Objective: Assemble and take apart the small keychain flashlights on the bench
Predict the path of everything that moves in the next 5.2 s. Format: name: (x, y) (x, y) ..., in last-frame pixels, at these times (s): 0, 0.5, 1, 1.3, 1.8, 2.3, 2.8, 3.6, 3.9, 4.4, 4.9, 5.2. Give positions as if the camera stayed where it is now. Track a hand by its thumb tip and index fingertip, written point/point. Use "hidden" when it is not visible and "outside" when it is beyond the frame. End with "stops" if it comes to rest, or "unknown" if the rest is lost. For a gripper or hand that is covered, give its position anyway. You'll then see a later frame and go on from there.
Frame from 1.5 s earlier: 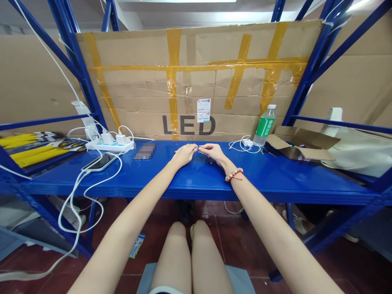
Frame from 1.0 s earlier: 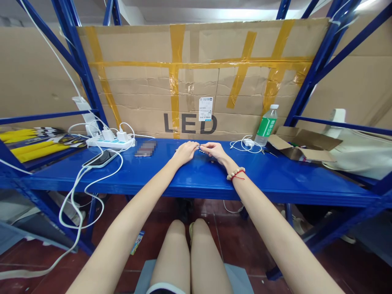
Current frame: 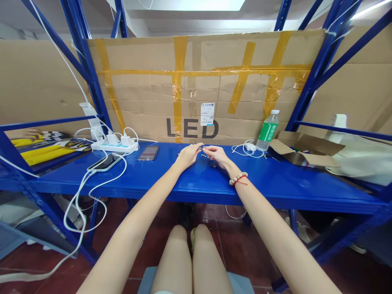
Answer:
left hand: (200, 150)/(203, 145) (200, 150)/(203, 146) (200, 150)/(202, 148) (200, 150)/(202, 148) (200, 150)/(202, 148) (200, 154)/(201, 152) stops

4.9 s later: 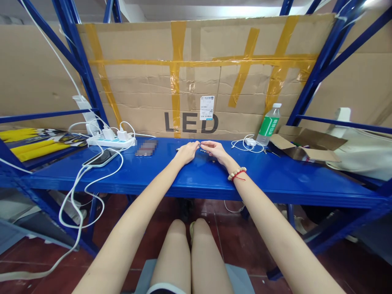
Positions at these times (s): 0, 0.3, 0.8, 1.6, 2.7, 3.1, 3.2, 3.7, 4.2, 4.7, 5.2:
right hand: (200, 146)/(200, 143) (200, 147)/(199, 144) (200, 149)/(200, 146) (201, 146)/(200, 143) (201, 146)/(200, 145) (200, 149)/(201, 148) (200, 149)/(201, 148) stops

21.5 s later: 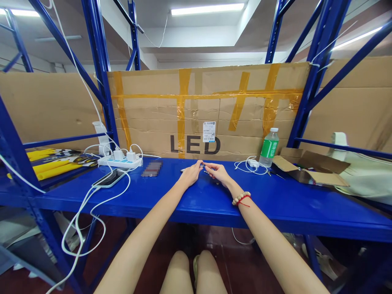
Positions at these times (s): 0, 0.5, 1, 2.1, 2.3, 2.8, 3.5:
right hand: (204, 167)/(202, 164) (204, 168)/(202, 163) (204, 168)/(202, 163) (204, 169)/(203, 167) (204, 169)/(204, 168) (204, 170)/(204, 170) (206, 171)/(206, 172)

